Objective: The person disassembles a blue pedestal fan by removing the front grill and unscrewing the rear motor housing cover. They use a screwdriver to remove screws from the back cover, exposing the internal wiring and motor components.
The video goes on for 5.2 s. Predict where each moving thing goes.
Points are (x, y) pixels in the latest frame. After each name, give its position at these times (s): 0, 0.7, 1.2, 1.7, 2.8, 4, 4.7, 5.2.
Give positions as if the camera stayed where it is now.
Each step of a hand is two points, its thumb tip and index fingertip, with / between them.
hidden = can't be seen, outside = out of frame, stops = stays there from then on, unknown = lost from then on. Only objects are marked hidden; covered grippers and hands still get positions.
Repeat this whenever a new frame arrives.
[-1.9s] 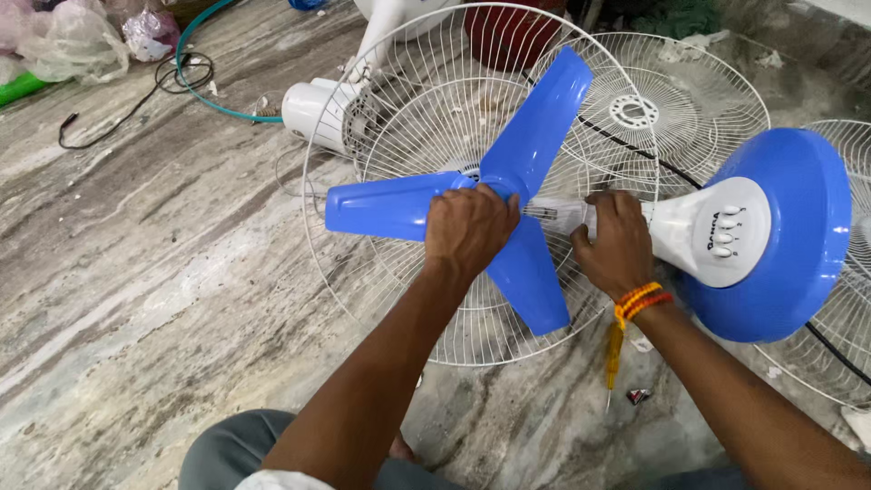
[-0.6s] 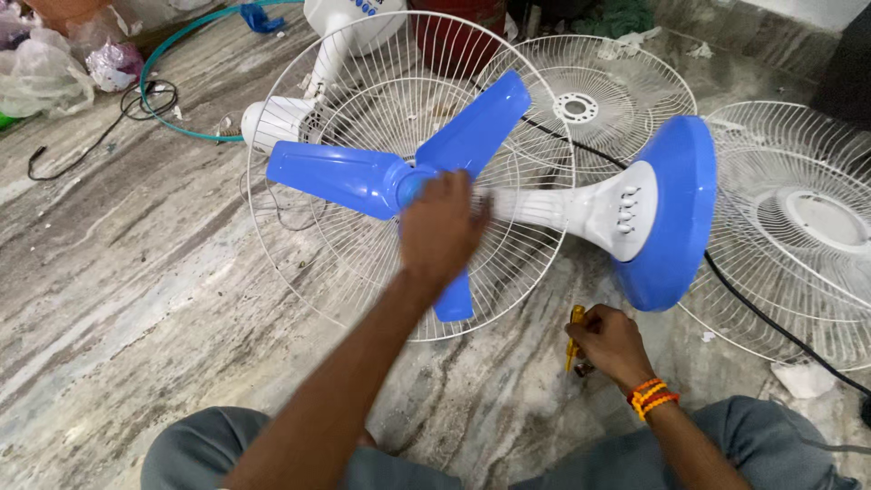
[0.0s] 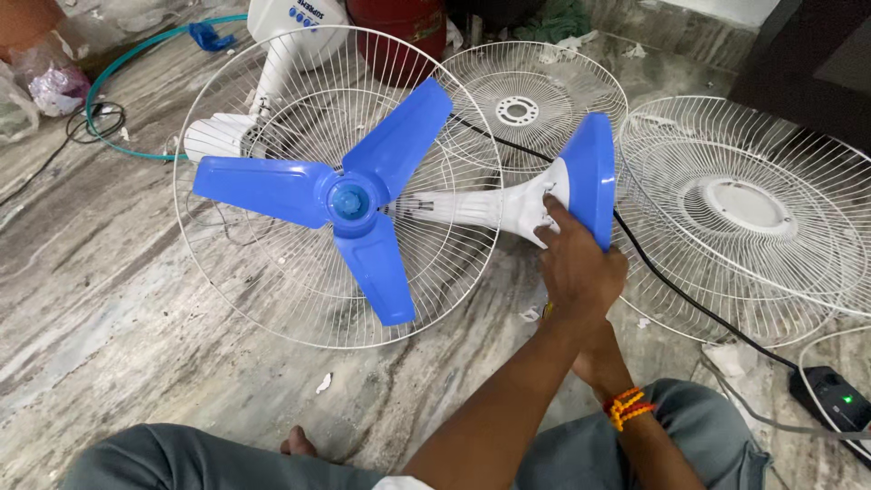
blue and white fan: (442, 207) (421, 197) (425, 205) (413, 209) (404, 223) stops
yellow screwdriver: (548, 312) (635, 307) (602, 300) (554, 290) (560, 248) (558, 231) stops
left hand: (610, 253)/(538, 196) (554, 246)/(496, 176) (477, 279)/(463, 192) (441, 287)/(441, 208) (417, 230)/(424, 223) stops
right hand: (563, 313)/(553, 304) (672, 296)/(660, 293) (621, 314)/(621, 303) (582, 315)/(568, 290) (574, 247)/(566, 230) (566, 223)/(566, 221) (569, 226)/(559, 247) (561, 228)/(561, 230)

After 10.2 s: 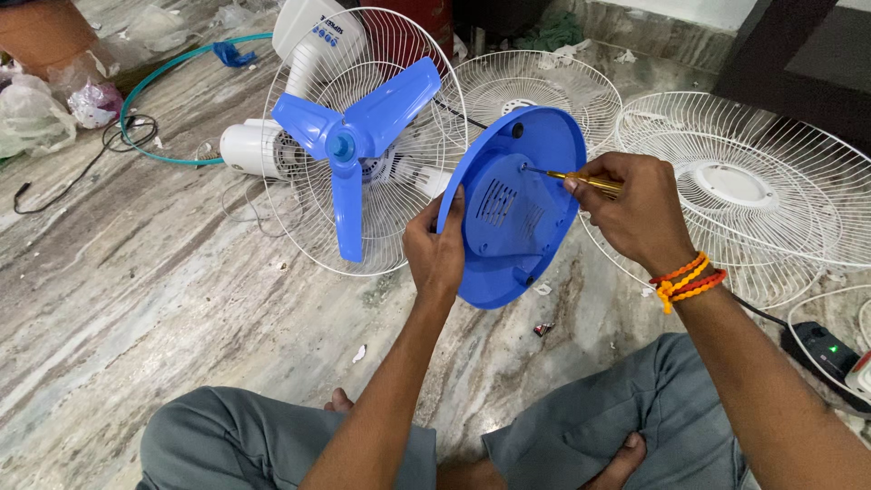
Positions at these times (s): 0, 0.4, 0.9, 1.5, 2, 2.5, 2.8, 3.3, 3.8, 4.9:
blue and white fan: (446, 186) (446, 187) (446, 187) (448, 186) (447, 186) (447, 187) (448, 187) (446, 187) (446, 187) (422, 174)
yellow screwdriver: (574, 180) (567, 182) (572, 178) (581, 179) (568, 190) (568, 188) (565, 183) (571, 183) (571, 184) (528, 195)
small metal screw: (524, 167) (523, 168) (522, 167) (523, 166) (523, 168) (523, 169) (522, 169) (522, 169) (523, 169) (480, 171)
left hand: (459, 188)/(455, 192) (460, 190)/(455, 196) (460, 190)/(454, 193) (459, 189)/(453, 191) (459, 190)/(453, 192) (459, 191)/(453, 195) (460, 193)/(453, 194) (459, 190)/(451, 195) (460, 190)/(452, 195) (389, 164)/(393, 200)
right hand: (568, 184)/(577, 179) (566, 176)/(580, 195) (568, 186)/(578, 183) (581, 180)/(590, 187) (571, 186)/(576, 215) (570, 183)/(574, 212) (567, 185)/(572, 206) (566, 185)/(574, 194) (567, 185)/(570, 189) (512, 198)/(524, 184)

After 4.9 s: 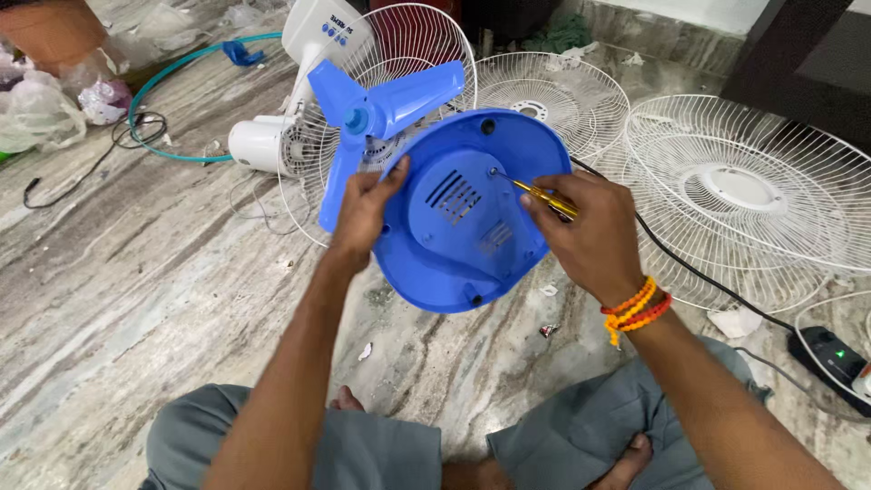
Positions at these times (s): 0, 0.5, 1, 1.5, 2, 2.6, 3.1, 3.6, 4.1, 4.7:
yellow screwdriver: (542, 196) (530, 181) (534, 179) (530, 179) (524, 178) (520, 179) (520, 184) (522, 185) (521, 192) (527, 170)
left hand: (403, 164)/(406, 200) (403, 132)/(411, 167) (411, 120)/(415, 165) (408, 118)/(418, 164) (401, 118)/(413, 161) stops
right hand: (526, 198)/(538, 185) (520, 181)/(526, 170) (520, 183)/(527, 168) (521, 185)/(532, 168) (520, 176)/(525, 171) (516, 177)/(526, 180) (514, 180)/(522, 182) (515, 184)/(526, 178) (514, 199)/(527, 188) (497, 177)/(511, 171)

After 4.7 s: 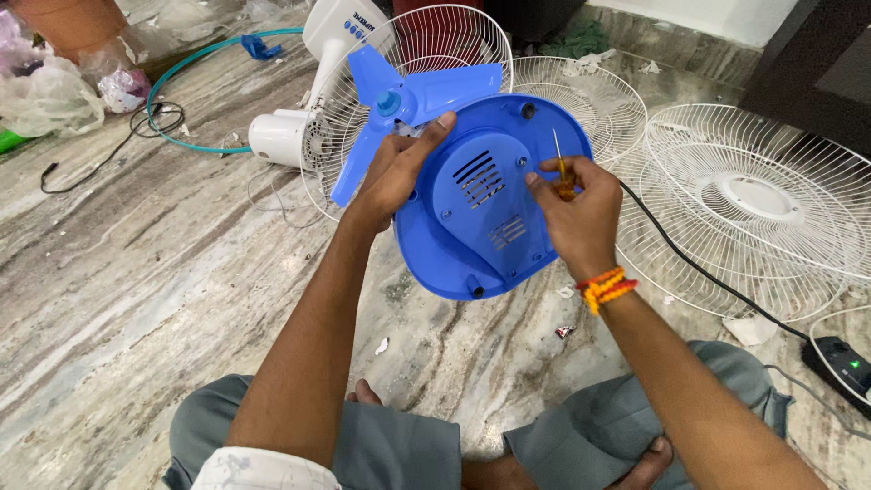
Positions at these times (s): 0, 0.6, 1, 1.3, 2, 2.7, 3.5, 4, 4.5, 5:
blue and white fan: (456, 166) (458, 163) (456, 164) (456, 162) (463, 166) (469, 167) (473, 157) (479, 155) (478, 149) (472, 148)
yellow screwdriver: (562, 170) (542, 162) (544, 165) (588, 182) (600, 281) (614, 242) (588, 242) (575, 248) (589, 254) (523, 211)
left hand: (445, 120)/(447, 162) (446, 122)/(448, 167) (448, 122)/(450, 164) (446, 118)/(450, 164) (451, 123)/(451, 170) (458, 125)/(455, 174) (434, 142)/(442, 145) (445, 248)/(438, 226) (442, 245)/(447, 240) (433, 247)/(439, 237)
right hand: (532, 176)/(545, 171) (519, 163)/(534, 165) (522, 168)/(533, 163) (559, 177)/(564, 174) (592, 295)/(594, 289) (595, 237)/(589, 248) (565, 229)/(564, 250) (554, 231)/(551, 247) (576, 266)/(574, 241) (525, 234)/(525, 213)

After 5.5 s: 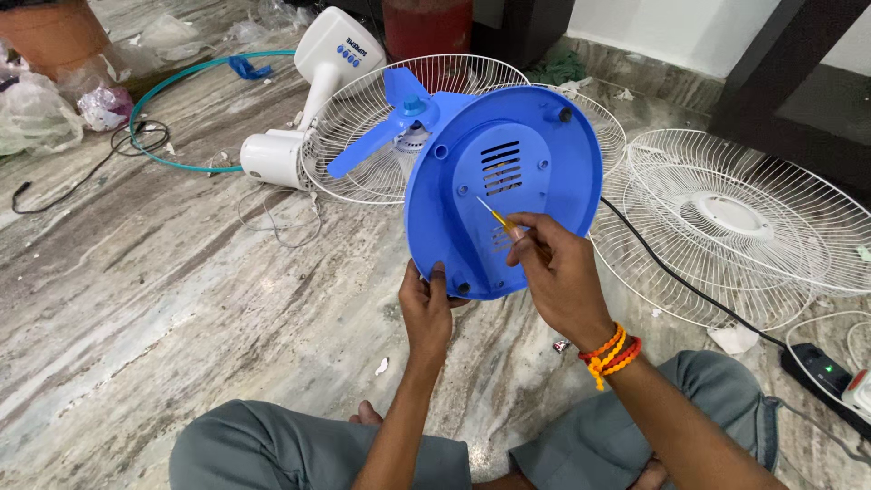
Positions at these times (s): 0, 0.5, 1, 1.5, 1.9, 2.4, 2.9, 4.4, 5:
yellow screwdriver: (506, 223) (487, 217) (478, 215) (486, 219) (482, 213) (483, 215) (489, 217) (537, 292) (538, 292)
right hand: (518, 237)/(505, 221) (491, 222)/(482, 216) (472, 217)/(475, 211) (475, 215)/(480, 203) (479, 213)/(484, 217) (479, 226)/(475, 208) (476, 218)/(487, 204) (530, 296)/(539, 285) (530, 296)/(537, 284)

